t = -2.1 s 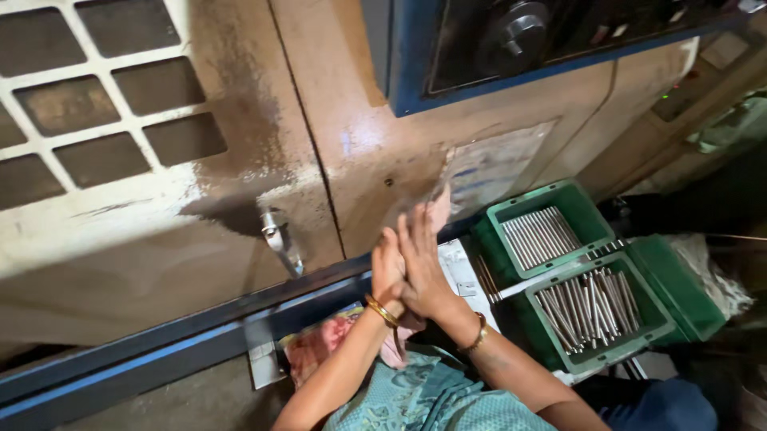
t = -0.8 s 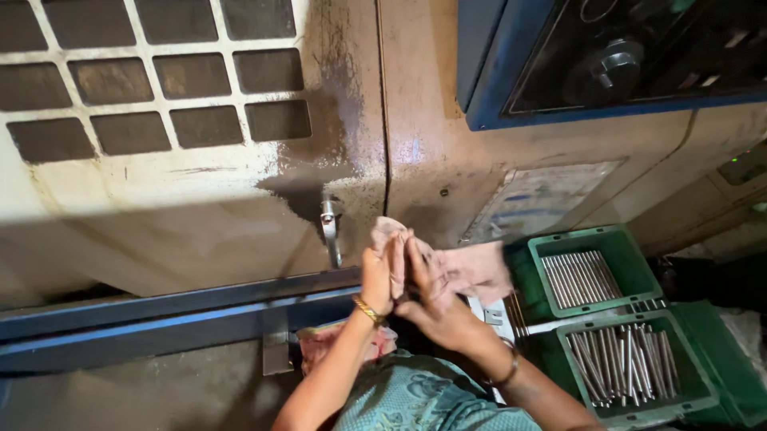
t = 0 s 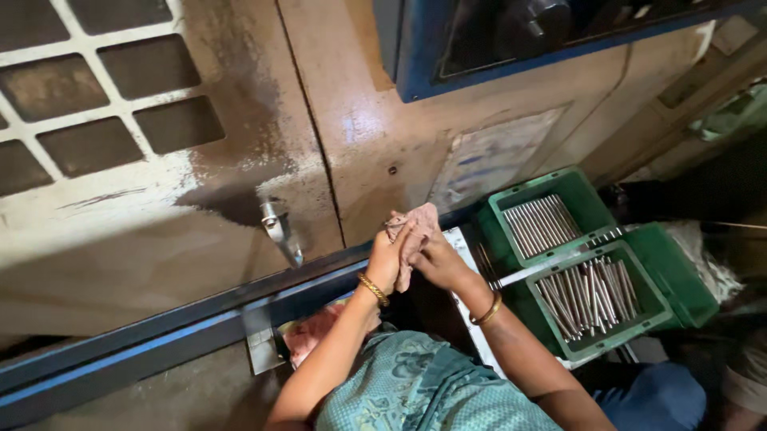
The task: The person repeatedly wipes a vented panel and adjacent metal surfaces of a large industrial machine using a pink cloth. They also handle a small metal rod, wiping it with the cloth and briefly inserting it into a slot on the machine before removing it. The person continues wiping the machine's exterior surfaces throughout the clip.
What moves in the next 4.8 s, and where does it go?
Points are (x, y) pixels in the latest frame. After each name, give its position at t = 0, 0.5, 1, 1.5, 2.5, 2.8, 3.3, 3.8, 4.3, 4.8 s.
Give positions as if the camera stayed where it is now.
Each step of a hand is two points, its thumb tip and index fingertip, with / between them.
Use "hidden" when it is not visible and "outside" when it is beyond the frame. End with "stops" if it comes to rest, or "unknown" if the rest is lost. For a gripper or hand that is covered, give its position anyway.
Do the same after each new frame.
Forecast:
pink cloth: (416, 237) (418, 249) (384, 240) (319, 245) (216, 264) (211, 297) (211, 312) (206, 285) (276, 326) (272, 288)
small metal rod: hidden hidden hidden (401, 221) (162, 269) (138, 283) (197, 270) (132, 294) (211, 304) (281, 270)
left hand: (411, 222)/(421, 229) (390, 234)/(408, 236) (324, 227)/(367, 224) (260, 267)/(302, 233) (144, 295)/(172, 293) (152, 303)/(165, 307) (174, 325)/(159, 324) (148, 307)/(167, 287) (238, 322)/(230, 304) (230, 300)/(239, 292)
right hand: (417, 253)/(402, 233) (485, 277)/(489, 271) (474, 272)/(479, 267) (426, 256)/(416, 227) (204, 302)/(190, 291) (211, 298)/(185, 282) (226, 208)/(225, 221) (223, 312)/(227, 298) (146, 326)/(148, 323) (310, 196)/(264, 215)

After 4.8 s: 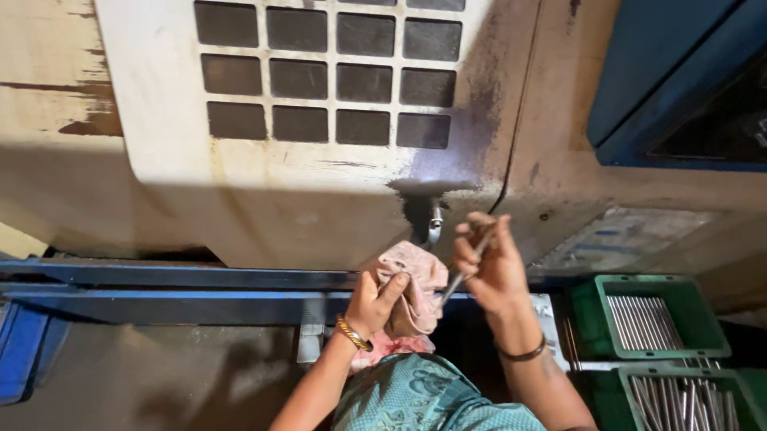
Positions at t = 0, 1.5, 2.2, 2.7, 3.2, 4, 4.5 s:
pink cloth: (415, 283) (576, 387) stops
small metal rod: (467, 266) hidden (443, 281) (411, 283) (406, 294) (445, 240) (438, 278)
left hand: (404, 276)/(403, 274) (503, 287)/(508, 279) (450, 305)/(448, 267) (400, 301)/(411, 289) (388, 280)/(401, 275) (407, 271)/(403, 263) (456, 289)/(443, 266)
right hand: (510, 217)/(477, 219) (543, 304)/(546, 291) (436, 250)/(410, 251) (427, 257)/(410, 244) (404, 295)/(413, 268) (477, 231)/(482, 202) (428, 276)/(406, 263)

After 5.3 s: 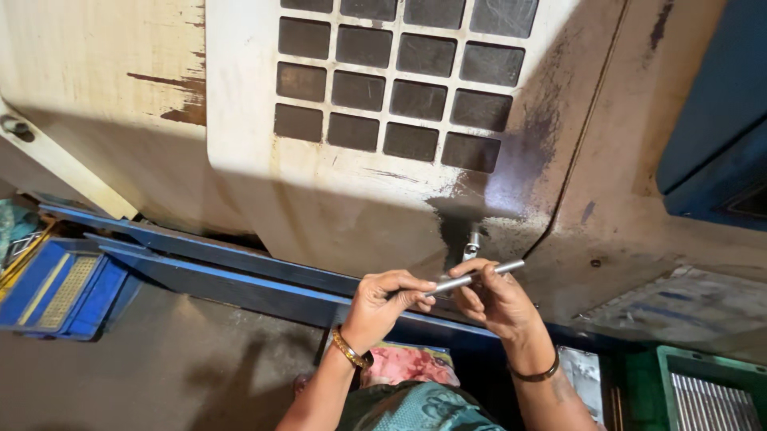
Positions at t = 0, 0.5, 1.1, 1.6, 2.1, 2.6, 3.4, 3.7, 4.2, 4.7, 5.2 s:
small metal rod: (475, 277) (536, 241) (561, 195) (555, 201) (580, 190) (570, 182) (497, 168) (508, 169) (548, 191) (517, 222) (562, 202)
left hand: (421, 293)/(429, 288) (459, 243)/(468, 228) (513, 215)/(524, 179) (513, 214)/(523, 178) (526, 184)/(513, 159) (521, 192)/(521, 170) (452, 144)/(465, 146) (465, 140)/(471, 146) (492, 207)/(485, 218) (484, 268)/(479, 264) (469, 213)/(470, 208)
right hand: (492, 267)/(457, 272) (542, 233)/(513, 230) (527, 201)/(553, 174) (528, 201)/(543, 182) (579, 196)/(577, 179) (576, 181)/(562, 176) (530, 178)/(542, 154) (516, 194)/(545, 144) (571, 183)/(555, 176) (542, 196)/(519, 199) (556, 200)/(547, 181)

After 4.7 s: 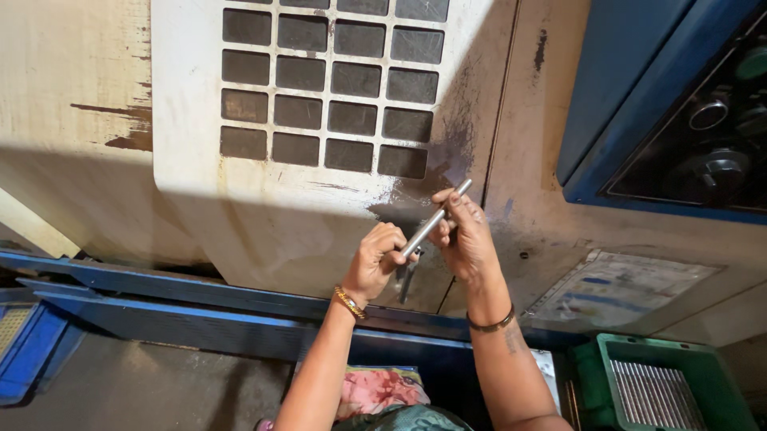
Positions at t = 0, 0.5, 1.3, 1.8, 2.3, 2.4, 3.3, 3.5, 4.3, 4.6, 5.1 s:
small metal rod: (435, 219) (470, 198) (487, 192) (490, 192) (486, 187) (487, 187) (492, 190) (495, 190) (490, 227) (469, 243) (434, 258)
left hand: (405, 259)/(407, 260) (400, 218)/(401, 214) (437, 177)/(414, 131) (435, 177)/(414, 132) (437, 221)/(423, 186) (434, 235)/(430, 203) (418, 250)/(432, 217) (418, 252)/(431, 217) (435, 243)/(429, 211) (435, 276)/(441, 258) (400, 266)/(410, 255)
right hand: (455, 195)/(438, 200) (464, 196)/(458, 182) (462, 196)/(488, 176) (465, 193)/(491, 173) (463, 187)/(480, 164) (466, 188)/(482, 165) (471, 191)/(483, 170) (477, 190)/(491, 171) (514, 212)/(480, 220) (494, 210)/(460, 233) (444, 262)/(436, 251)

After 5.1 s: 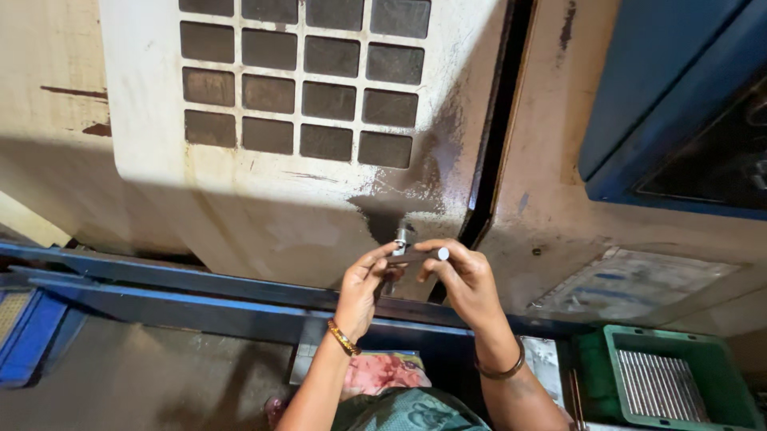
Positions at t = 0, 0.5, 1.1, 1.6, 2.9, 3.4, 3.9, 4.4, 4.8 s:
small metal rod: (419, 255) (418, 262) (419, 299) (411, 301) (441, 298) (518, 221) (503, 203) (516, 205) (519, 207)
left hand: (384, 261)/(395, 249) (399, 267)/(408, 264) (430, 300)/(417, 286) (422, 305)/(409, 290) (391, 264)/(386, 261) (429, 241)/(447, 208) (431, 237)/(442, 213) (427, 235)/(437, 212) (428, 231)/(438, 210)
right hand: (429, 261)/(420, 250) (424, 268)/(417, 255) (402, 272)/(387, 267) (396, 280)/(380, 280) (418, 296)/(401, 267) (499, 210)/(507, 187) (478, 193)/(495, 175) (494, 191)/(510, 174) (507, 195)/(516, 181)

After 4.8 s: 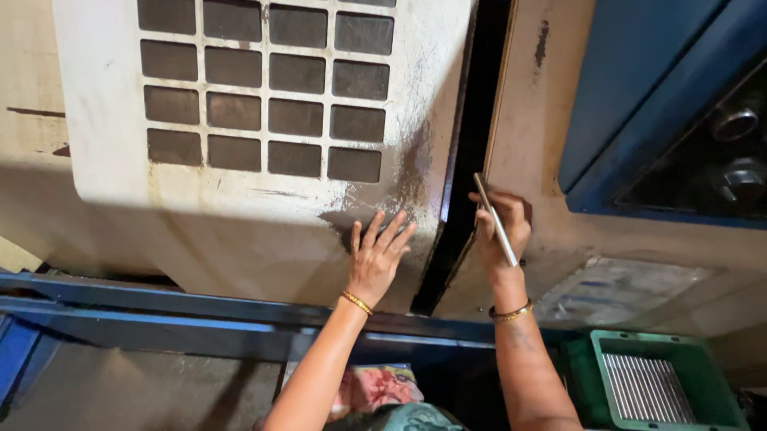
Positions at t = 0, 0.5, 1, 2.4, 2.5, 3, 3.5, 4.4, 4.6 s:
small metal rod: (495, 220) (465, 246) (430, 256) (434, 259) (430, 258) (427, 268) (423, 270) (516, 223) (507, 225)
left hand: (406, 246)/(415, 224) (429, 270)/(423, 255) (394, 259)/(402, 255) (380, 280)/(384, 268) (380, 283)/(385, 269) (402, 297)/(413, 283) (411, 298)/(421, 285) (374, 262)/(395, 236) (373, 264)/(394, 239)
right hand: (482, 208)/(492, 193) (475, 226)/(449, 244) (448, 258)/(440, 246) (473, 248)/(487, 233) (467, 243)/(475, 230) (448, 247)/(445, 230) (426, 266)/(431, 233) (497, 201)/(501, 181) (485, 205)/(494, 183)

